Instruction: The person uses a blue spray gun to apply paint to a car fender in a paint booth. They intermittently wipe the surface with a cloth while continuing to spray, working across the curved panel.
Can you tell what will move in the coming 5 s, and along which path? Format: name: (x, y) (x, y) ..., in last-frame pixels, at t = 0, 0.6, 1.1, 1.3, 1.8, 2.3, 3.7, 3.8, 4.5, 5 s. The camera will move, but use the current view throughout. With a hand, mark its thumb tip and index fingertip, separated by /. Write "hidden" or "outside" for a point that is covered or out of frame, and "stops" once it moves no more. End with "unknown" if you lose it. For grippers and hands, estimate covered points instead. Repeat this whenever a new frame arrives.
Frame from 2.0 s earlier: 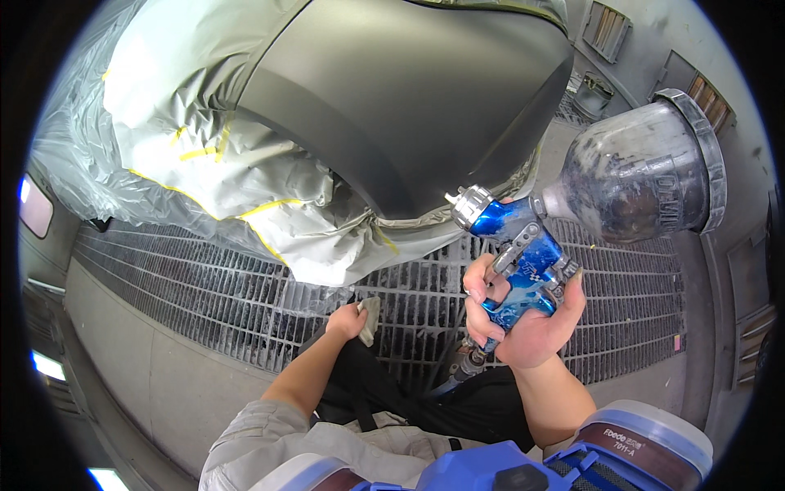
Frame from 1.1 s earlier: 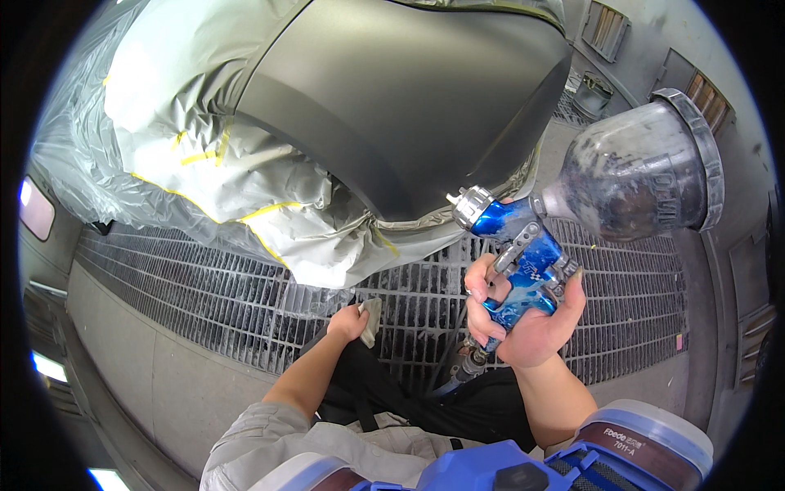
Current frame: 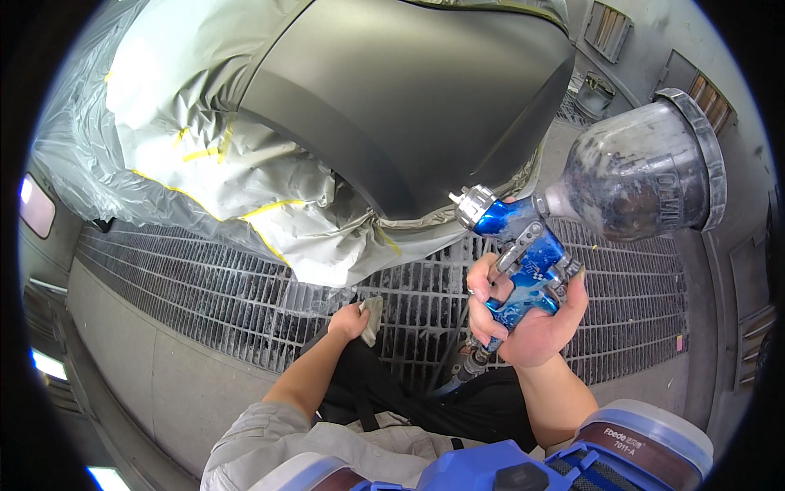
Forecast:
blue spray gun with paint cup: (532, 230) (532, 229) (535, 230) (537, 230) (535, 229) (534, 232) (529, 237) (533, 239) (541, 243) (551, 246)
right hand: (596, 270)/(486, 288) (595, 268)/(486, 288) (597, 270)/(488, 285) (596, 269)/(489, 287) (596, 269)/(487, 286) (598, 272)/(488, 288) (590, 276)/(481, 278) (593, 277)/(484, 279) (601, 285)/(492, 265) (615, 284)/(503, 303)

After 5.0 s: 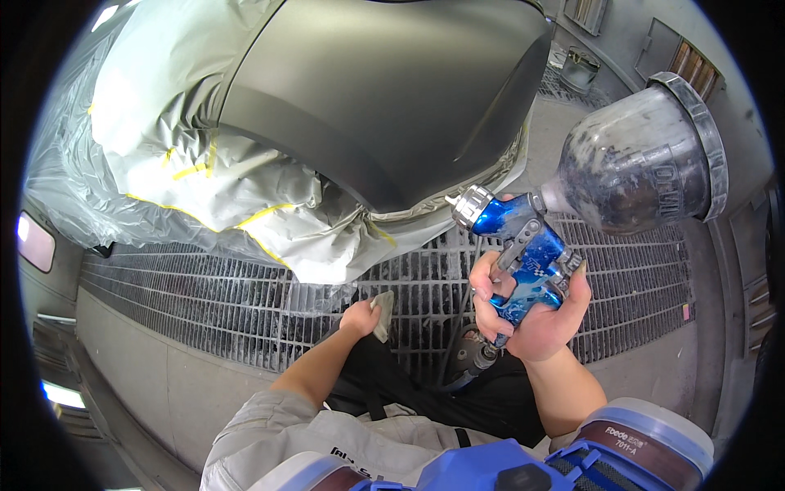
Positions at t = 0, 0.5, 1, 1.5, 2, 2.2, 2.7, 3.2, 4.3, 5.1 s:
blue spray gun with paint cup: (531, 226) (528, 222) (520, 219) (517, 215) (513, 216) (510, 217) (509, 218) (505, 220) stops
right hand: (602, 260)/(488, 287) (594, 263)/(480, 275) (588, 254)/(478, 283) (585, 252)/(473, 277) (582, 252)/(470, 273) (581, 251)/(468, 272) (580, 251)/(469, 274) (576, 255)/(463, 274) (574, 255)/(463, 280) (577, 261)/(466, 282)

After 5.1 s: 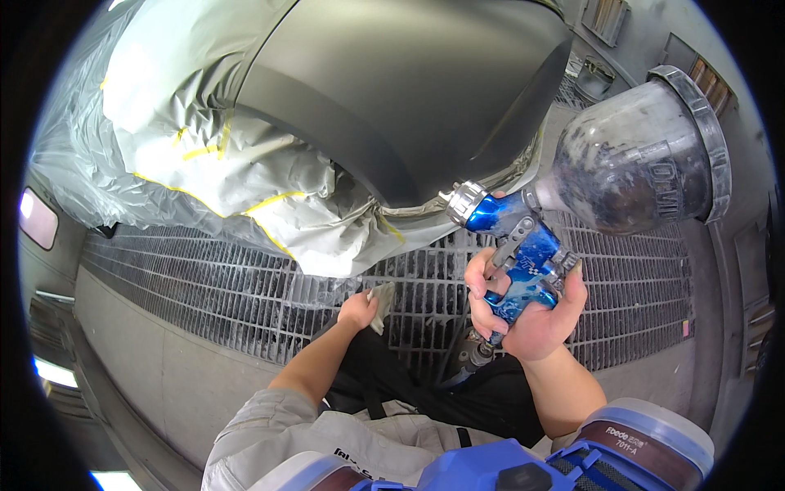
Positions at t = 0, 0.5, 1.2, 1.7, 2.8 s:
right hand: (593, 263)/(481, 279) (594, 261)/(478, 266) (595, 257)/(483, 270) (595, 259)/(484, 254) (596, 258)/(493, 275)

